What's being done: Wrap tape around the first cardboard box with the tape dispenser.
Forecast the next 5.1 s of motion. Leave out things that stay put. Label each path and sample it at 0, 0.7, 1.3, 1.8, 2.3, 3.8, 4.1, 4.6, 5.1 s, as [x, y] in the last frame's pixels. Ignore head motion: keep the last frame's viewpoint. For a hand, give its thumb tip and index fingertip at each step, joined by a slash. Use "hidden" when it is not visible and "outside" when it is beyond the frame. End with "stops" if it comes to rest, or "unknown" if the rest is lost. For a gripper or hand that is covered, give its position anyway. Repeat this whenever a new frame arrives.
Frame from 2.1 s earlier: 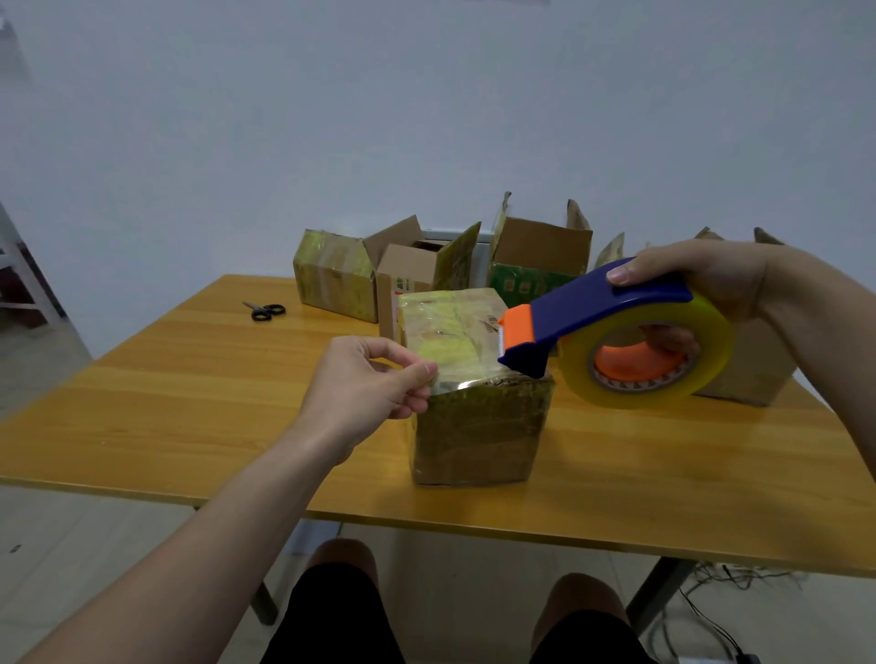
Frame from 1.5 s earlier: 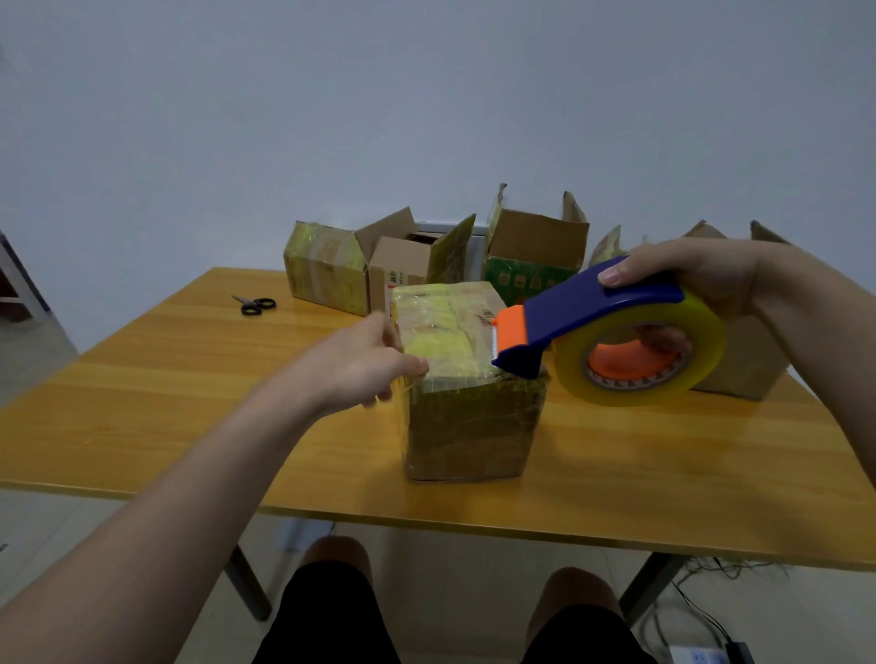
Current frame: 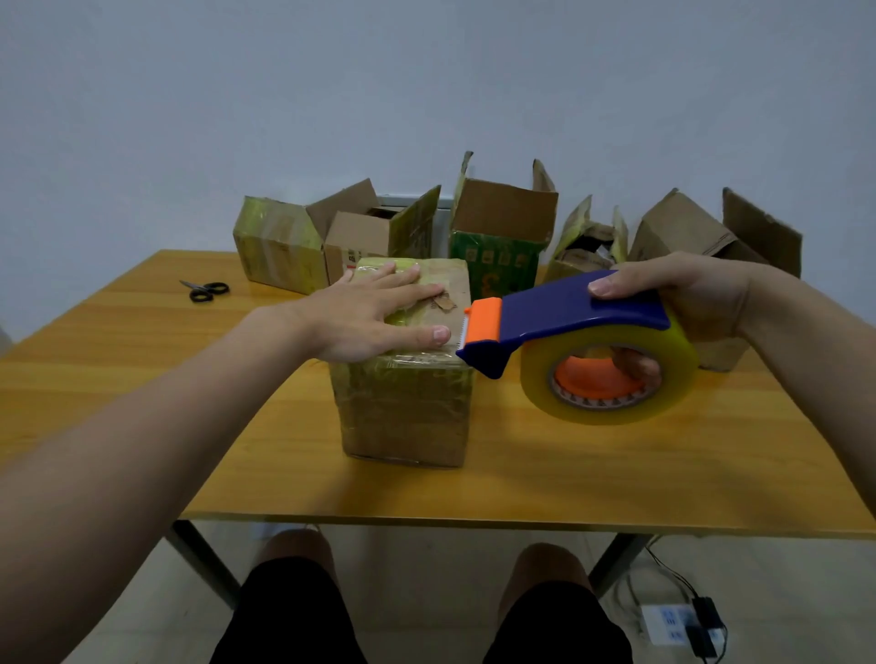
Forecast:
blue and orange tape dispenser with yellowish tape roll: [589, 345] [584, 363] [621, 340] [594, 306] [562, 379] [440, 217] [442, 216] [478, 212] [482, 207]
larger cardboard box with yellow tape: [407, 367] [404, 365] [408, 365] [405, 366] [405, 368] [407, 359] [403, 354] [391, 348] [380, 347]
left hand: [443, 329]/[443, 282] [453, 314]/[446, 274] [472, 324]/[452, 277] [457, 315]/[449, 275] [459, 315]/[448, 276] [422, 300]/[403, 325] [430, 318]/[416, 325] [464, 323]/[414, 328] [457, 334]/[428, 319]
right hand: [620, 295]/[568, 322] [603, 319]/[573, 349] [594, 322]/[582, 349] [497, 289]/[553, 319] [468, 369]/[502, 350] [455, 210]/[427, 229] [457, 214]/[432, 232] [502, 195]/[467, 199] [499, 187]/[465, 209]

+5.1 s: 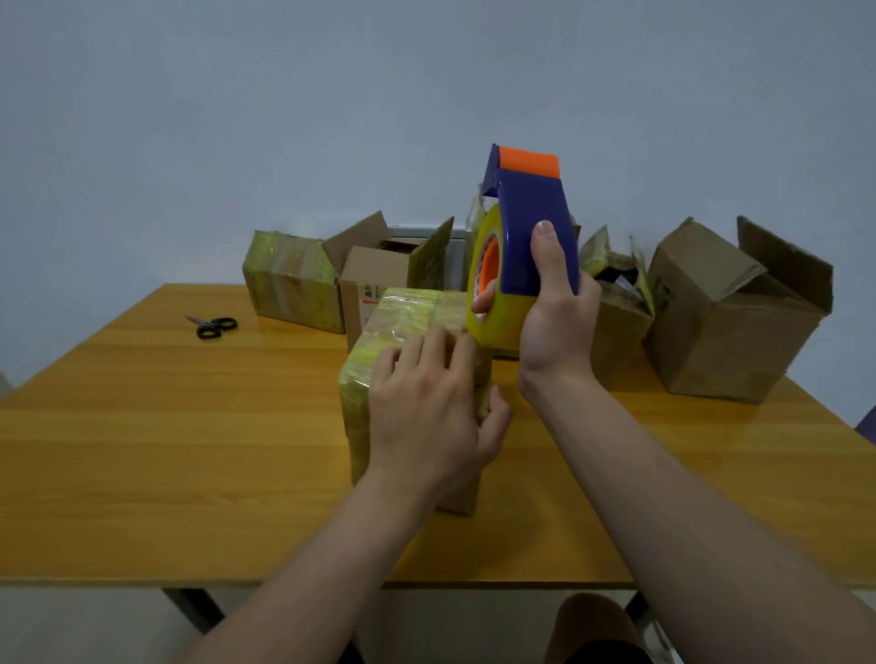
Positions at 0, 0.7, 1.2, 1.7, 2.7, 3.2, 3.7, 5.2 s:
blue and orange tape dispenser with yellowish tape roll: [521, 249] [498, 257] [503, 257] [601, 277] [599, 289] [586, 310] [577, 309] [594, 302]
larger cardboard box with yellow tape: [415, 397] [420, 395] [418, 393] [440, 395] [494, 402] [469, 407] stops
left hand: [495, 380]/[461, 363] [362, 332]/[380, 313] [422, 343]/[411, 302] [415, 402]/[429, 366] [452, 407]/[477, 386] [448, 251]/[474, 282] [452, 224]/[467, 270] [453, 287]/[472, 289]
right hand: [543, 230]/[502, 251] [509, 258]/[482, 265] [516, 266]/[485, 272] [632, 239]/[603, 256] [642, 222]/[565, 254] [614, 237]/[541, 281] [605, 237]/[535, 288] [624, 229]/[567, 304]

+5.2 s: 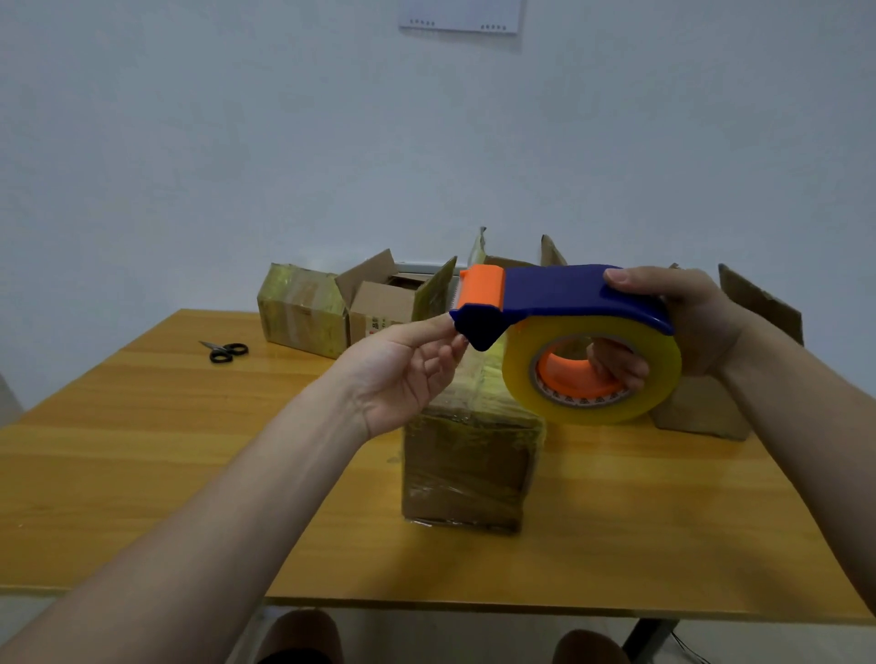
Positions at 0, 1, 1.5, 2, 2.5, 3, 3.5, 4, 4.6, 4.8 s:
blue and orange tape dispenser with yellowish tape roll: [578, 342] [602, 374] [591, 380] [599, 385] [591, 381] [594, 386] [589, 386] [586, 386] [629, 396] [667, 406]
left hand: [457, 325]/[473, 327] [423, 366]/[420, 372] [412, 374]/[408, 377] [412, 378]/[410, 382] [414, 389]/[412, 391] [418, 400]/[413, 393] [412, 403]/[409, 393] [404, 391]/[407, 385] [470, 355]/[473, 344] [497, 363]/[474, 360]
right hand: [600, 284]/[556, 343] [596, 310]/[562, 357] [567, 329]/[543, 372] [577, 331]/[552, 376] [557, 324]/[555, 383] [554, 330]/[557, 392] [543, 329]/[551, 390] [538, 332]/[550, 393] [598, 348]/[608, 403] [631, 356]/[640, 416]

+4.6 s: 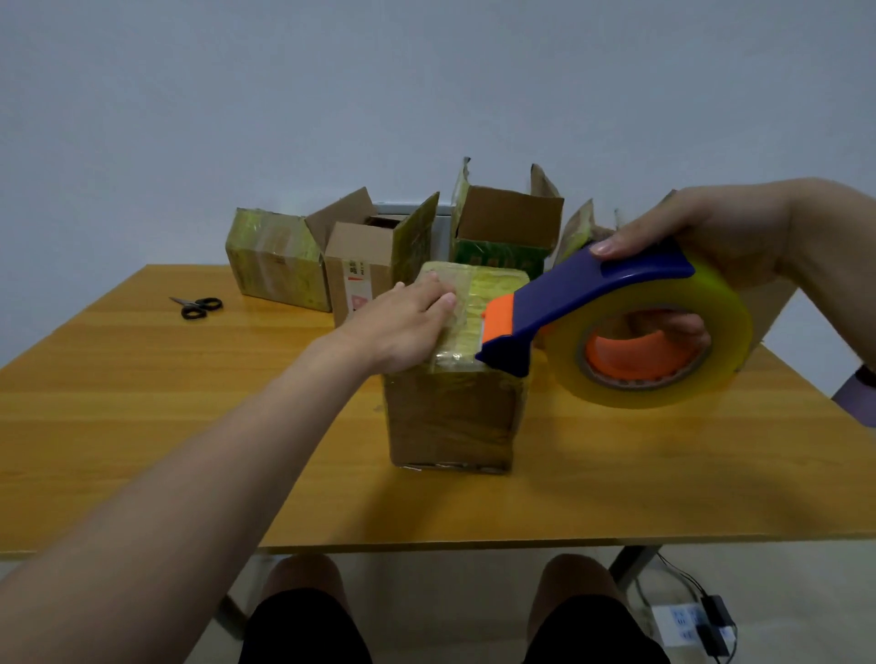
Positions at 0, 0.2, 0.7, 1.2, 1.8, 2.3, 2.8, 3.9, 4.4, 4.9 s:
blue and orange tape dispenser with yellowish tape roll: [627, 323] [670, 332] [653, 340] [694, 350] [704, 328] [697, 326] [690, 324] [644, 266] [496, 220] [498, 223]
left hand: [454, 293]/[458, 282] [483, 300]/[459, 300] [487, 304]/[461, 278] [528, 320]/[482, 278] [535, 323]/[486, 279] [538, 320]/[485, 281] [541, 328]/[485, 283] [463, 291]/[468, 294] [460, 313]/[446, 328] [502, 373]/[488, 331]
right hand: [594, 269]/[603, 334] [631, 278]/[638, 346] [629, 288]/[610, 347] [669, 289]/[631, 344] [639, 291]/[656, 345] unknown

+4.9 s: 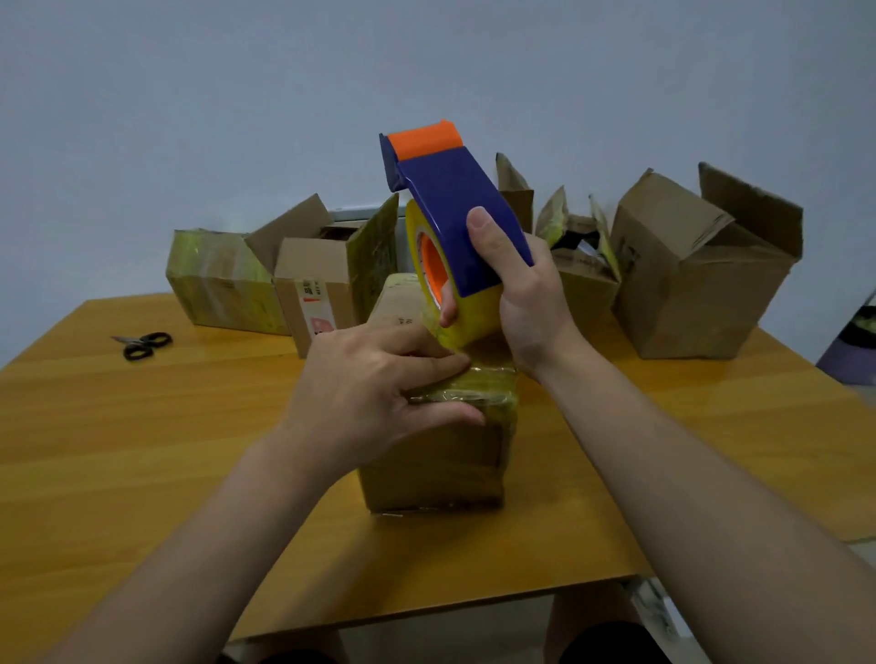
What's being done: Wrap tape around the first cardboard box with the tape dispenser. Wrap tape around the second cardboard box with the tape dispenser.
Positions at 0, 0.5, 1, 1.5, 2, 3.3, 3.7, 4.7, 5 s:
blue and orange tape dispenser with yellowish tape roll: [456, 230] [464, 230] [463, 229] [465, 230] [468, 230] [306, 254] [295, 266] [315, 349] [320, 342]
larger cardboard box with yellow tape: [438, 400] [440, 401] [437, 398] [433, 399] [435, 397] [256, 438] [197, 425] [30, 370] [30, 370]
left hand: [477, 409]/[458, 356] [506, 403]/[483, 370] [517, 399]/[485, 374] [374, 375]/[397, 334] [365, 377]/[387, 342] [314, 447]/[268, 391] [223, 432]/[130, 366] [272, 288]/[241, 237] [286, 289]/[261, 232]
right hand: [476, 218]/[443, 256] [483, 219]/[447, 253] [487, 225]/[448, 252] [492, 230]/[451, 264] [497, 227]/[454, 251] [353, 242]/[318, 238] [326, 230]/[297, 233] [313, 343]/[309, 367] [315, 344]/[313, 357]

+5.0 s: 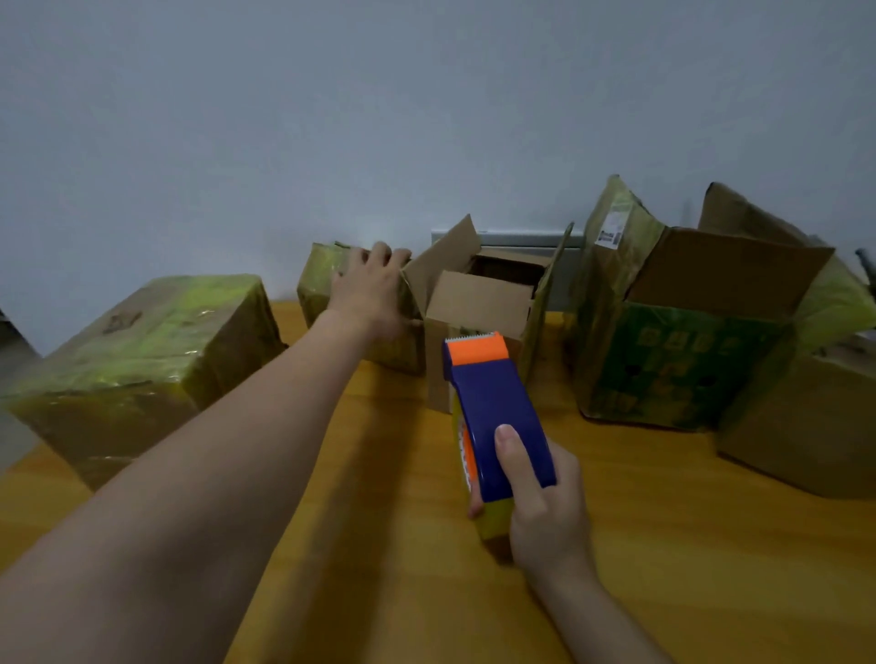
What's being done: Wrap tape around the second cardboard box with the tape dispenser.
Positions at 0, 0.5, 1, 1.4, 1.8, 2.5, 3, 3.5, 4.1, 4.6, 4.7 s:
blue and orange tape dispenser with yellowish tape roll: [495, 427] [501, 447] [529, 510] [746, 538] outside [805, 516] outside [843, 587] [869, 571] outside outside
smaller cardboard box with yellow tape: [361, 308] [355, 344] [385, 429] [468, 557] outside outside outside outside outside stops
left hand: [424, 324]/[405, 254] [392, 344]/[358, 305] [406, 429]/[342, 377] [583, 518]/[473, 463] [667, 601]/[682, 480] [623, 563]/[619, 505] [561, 532]/[587, 522] [552, 530]/[552, 512] [631, 446]/[638, 462] [615, 471]/[623, 475] [614, 492]/[615, 480]
right hand: [495, 435]/[479, 441] [505, 443]/[475, 458] [530, 509]/[501, 517] [768, 548]/[679, 547] outside outside/[792, 511] outside/[802, 541] outside/[787, 550] outside/[797, 490] outside outside

